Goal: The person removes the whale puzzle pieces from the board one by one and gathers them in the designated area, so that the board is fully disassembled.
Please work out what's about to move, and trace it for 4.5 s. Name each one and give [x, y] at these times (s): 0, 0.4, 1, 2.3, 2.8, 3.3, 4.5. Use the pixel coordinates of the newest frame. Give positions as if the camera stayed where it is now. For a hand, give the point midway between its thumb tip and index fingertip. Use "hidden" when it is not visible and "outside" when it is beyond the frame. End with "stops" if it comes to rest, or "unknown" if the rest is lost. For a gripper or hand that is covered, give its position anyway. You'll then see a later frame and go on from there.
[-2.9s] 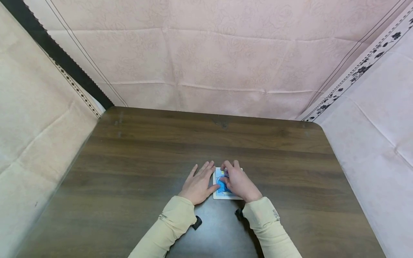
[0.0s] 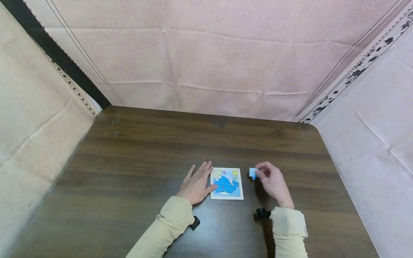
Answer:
light blue corner puzzle piece: [253, 173] [260, 177] [260, 178] [260, 178] [260, 179] hidden [260, 179]
right hand: [254, 170] [262, 174] [261, 174] [259, 178] [259, 176] [247, 172] [222, 175]

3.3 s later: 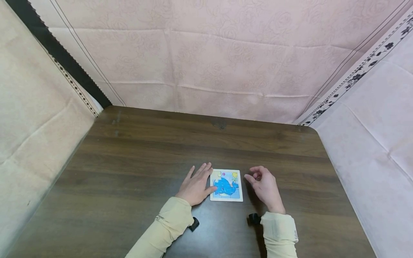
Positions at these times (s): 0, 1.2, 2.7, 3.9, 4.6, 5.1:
right hand: [247, 174] [222, 176] stops

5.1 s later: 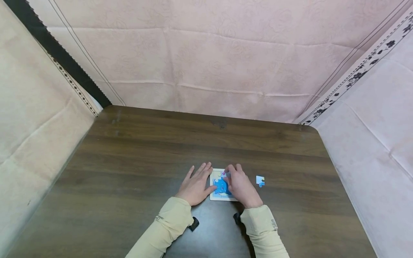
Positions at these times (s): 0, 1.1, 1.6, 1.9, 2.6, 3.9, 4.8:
right hand: [223, 177] [223, 177] [221, 177] [220, 177] [221, 176] [224, 174] [228, 169]

